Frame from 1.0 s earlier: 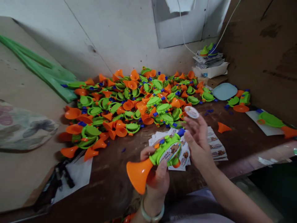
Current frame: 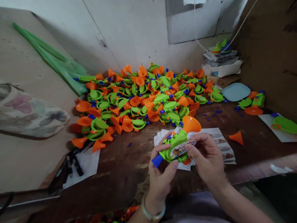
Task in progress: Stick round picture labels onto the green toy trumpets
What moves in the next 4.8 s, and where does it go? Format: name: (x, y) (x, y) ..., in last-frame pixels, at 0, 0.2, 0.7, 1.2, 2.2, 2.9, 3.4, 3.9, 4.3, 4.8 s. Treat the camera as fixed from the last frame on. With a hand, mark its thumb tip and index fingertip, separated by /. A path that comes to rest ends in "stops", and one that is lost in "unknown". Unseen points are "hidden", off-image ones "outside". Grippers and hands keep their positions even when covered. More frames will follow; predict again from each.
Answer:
green toy trumpet with orange bell: (175, 144) (174, 144) (174, 143) (173, 145) (128, 149) stops
white sheet of picture labels: (183, 162) (183, 162) (183, 162) (183, 162) (182, 144) (168, 149) (171, 149) (169, 147) (172, 143) (178, 162)
oval picture label: (181, 149) (180, 149) (179, 148) (177, 147) (128, 149) stops
oval picture label: hidden hidden hidden hidden hidden hidden hidden (185, 129) (160, 202) (202, 83)
oval picture label: hidden hidden hidden hidden hidden hidden hidden (181, 158) (169, 184) (183, 126)
left hand: (178, 160)/(169, 149) (176, 159)/(169, 149) (173, 154)/(170, 152) (172, 156)/(170, 155) (175, 156)/(167, 142) (171, 151)/(168, 147) (163, 145)/(164, 142) (167, 145)/(162, 139) (169, 141)/(168, 141) (152, 167)/(151, 146)
right hand: (186, 144)/(190, 143) (183, 144)/(189, 144) (182, 143)/(186, 145) (181, 140)/(196, 125) (197, 130)/(197, 123) (180, 151)/(178, 150) (182, 169)/(177, 179) (183, 149)/(183, 147) (176, 197)/(174, 201) (185, 100)/(197, 84)

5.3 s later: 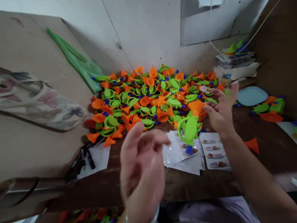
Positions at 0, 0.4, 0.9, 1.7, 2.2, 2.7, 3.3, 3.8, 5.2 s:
green toy trumpet with orange bell: (191, 127) (179, 157) (177, 151) (176, 149) (178, 151) (182, 148) (177, 147) (175, 146) (125, 156)
oval picture label: (235, 82) (227, 84) (217, 114) (213, 116) (222, 113) (195, 115) (182, 150) (179, 151) hidden
oval picture label: (206, 90) (194, 111) (186, 149) (184, 148) (183, 151) (180, 152) hidden hidden hidden
left hand: (151, 152)/(136, 129) (171, 140)/(177, 138) (178, 159)/(170, 141) (180, 153)/(170, 142) (179, 158)/(169, 147) (178, 154)/(168, 139) (177, 158)/(168, 140) (178, 160)/(169, 142) (144, 155)/(138, 142)
right hand: (205, 103)/(233, 79) (196, 124)/(222, 96) (193, 143)/(218, 123) (191, 144)/(215, 125) (192, 143)/(220, 127) (190, 138)/(201, 117) (188, 145)/(192, 145) (186, 144)/(190, 145) (185, 147)/(189, 135)

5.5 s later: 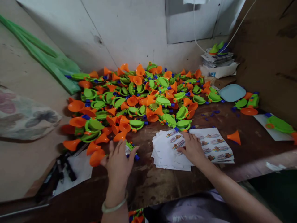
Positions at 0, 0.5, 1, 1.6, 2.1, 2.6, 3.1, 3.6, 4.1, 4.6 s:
green toy trumpet with orange bell: (169, 120) (169, 120) (169, 120) (169, 120) (169, 120) (169, 120) (169, 120) (168, 117) (165, 143) (165, 146)
white sheet of picture labels: (173, 149) (174, 155) (174, 157) (171, 159) (172, 166) (173, 161) (176, 153) (175, 156) (177, 162) (177, 162)
oval picture label: hidden hidden hidden (173, 160) (179, 129) (179, 146) (190, 148) (172, 106) (182, 106) (204, 107)
left hand: (134, 145)/(129, 140) (170, 140)/(169, 129) (173, 147)/(174, 138) (163, 138)/(158, 130) (171, 145)/(170, 134) (179, 148)/(173, 140) (178, 134)/(180, 130) (171, 148)/(173, 143) (165, 144)/(159, 138) (169, 158)/(157, 138)
right hand: (180, 147)/(179, 135) (181, 148)/(179, 138) (180, 149)/(175, 149) (183, 167)/(176, 171) (181, 157)/(186, 138) (182, 159)/(174, 156) (183, 153)/(180, 155) (171, 122)/(167, 109) unknown

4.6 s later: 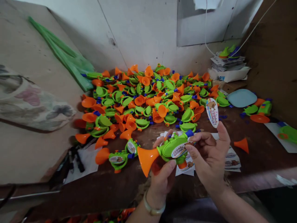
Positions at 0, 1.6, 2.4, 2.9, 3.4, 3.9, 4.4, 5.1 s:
green toy trumpet with orange bell: (171, 147) (172, 149) (172, 145) (171, 146) (173, 146) (172, 150) (135, 158) (135, 159)
white sheet of picture labels: (184, 165) (184, 165) (184, 165) (184, 165) (184, 165) (184, 165) (184, 165) (172, 167)
oval picture label: (212, 112) (212, 110) (180, 148) (176, 150) (176, 152) (174, 154) (159, 156) (137, 159)
left hand: (174, 160)/(163, 139) (174, 156)/(166, 149) (183, 155)/(170, 136) (176, 159)/(167, 139) (173, 156)/(168, 141) (169, 162)/(165, 148) (143, 160)/(140, 147) (166, 141)/(167, 137)
right hand: (187, 145)/(217, 123) (186, 141)/(196, 129) (179, 172)/(184, 146) (181, 144)/(185, 144) (181, 145)/(183, 145) (185, 138)/(189, 130) (185, 163)/(184, 147) (187, 161)/(179, 157)

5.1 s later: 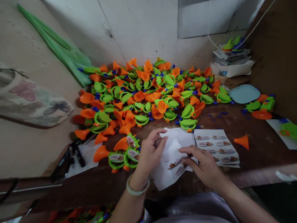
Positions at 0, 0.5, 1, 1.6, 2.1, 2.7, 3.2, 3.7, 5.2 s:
green toy trumpet with orange bell: hidden hidden hidden (164, 105) (164, 104) (178, 155) (173, 150) (175, 149) (176, 150)
white sheet of picture labels: (171, 164) (170, 157) (169, 159) (175, 150) (187, 167) stops
oval picture label: (176, 163) (178, 166) (186, 134) (179, 209) (211, 129) (216, 112) (209, 117) (205, 118) (212, 119)
oval picture label: (180, 170) (180, 168) (180, 165) (182, 195) (187, 139) (185, 126) (184, 150) (184, 152) (182, 153)
left hand: (166, 137)/(166, 133) (161, 135)/(160, 132) (158, 132)/(156, 129) (168, 127)/(169, 126) (167, 108)/(161, 98) (171, 163)/(172, 140) (177, 163)/(167, 142) (178, 161)/(169, 144) (178, 158)/(171, 144)
right hand: (186, 157)/(178, 154) (187, 164)/(181, 173) (188, 158)/(184, 147) (193, 201)/(186, 196) (198, 155)/(223, 140) (189, 153)/(214, 127) (193, 145)/(215, 121) (192, 148)/(212, 125) (193, 147)/(208, 134)

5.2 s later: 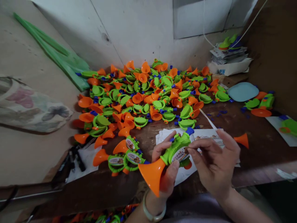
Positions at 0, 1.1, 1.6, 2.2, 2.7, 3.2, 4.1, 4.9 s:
green toy trumpet with orange bell: (173, 152) (188, 131) (172, 144) (174, 146) (166, 152) (114, 161) (115, 165) (115, 165)
white sheet of picture labels: (215, 142) (215, 142) (215, 142) (215, 142) (215, 142) (213, 146) (201, 151) (182, 150)
oval picture label: (208, 120) (222, 112) (179, 150) (178, 152) (171, 154) (147, 157) (114, 162) (114, 162)
left hand: (176, 160)/(168, 146) (182, 156)/(173, 137) (174, 157)/(165, 137) (174, 159)/(167, 141) (167, 162)/(160, 150) (128, 162)/(126, 144) (163, 139)/(179, 141) (169, 155)/(169, 152)
right hand: (190, 148)/(204, 135) (190, 142)/(213, 127) (184, 144)/(187, 144) (182, 146)/(184, 146) (193, 135)/(196, 122) (220, 160)/(209, 154) (224, 157)/(212, 160) (195, 151)/(192, 150)

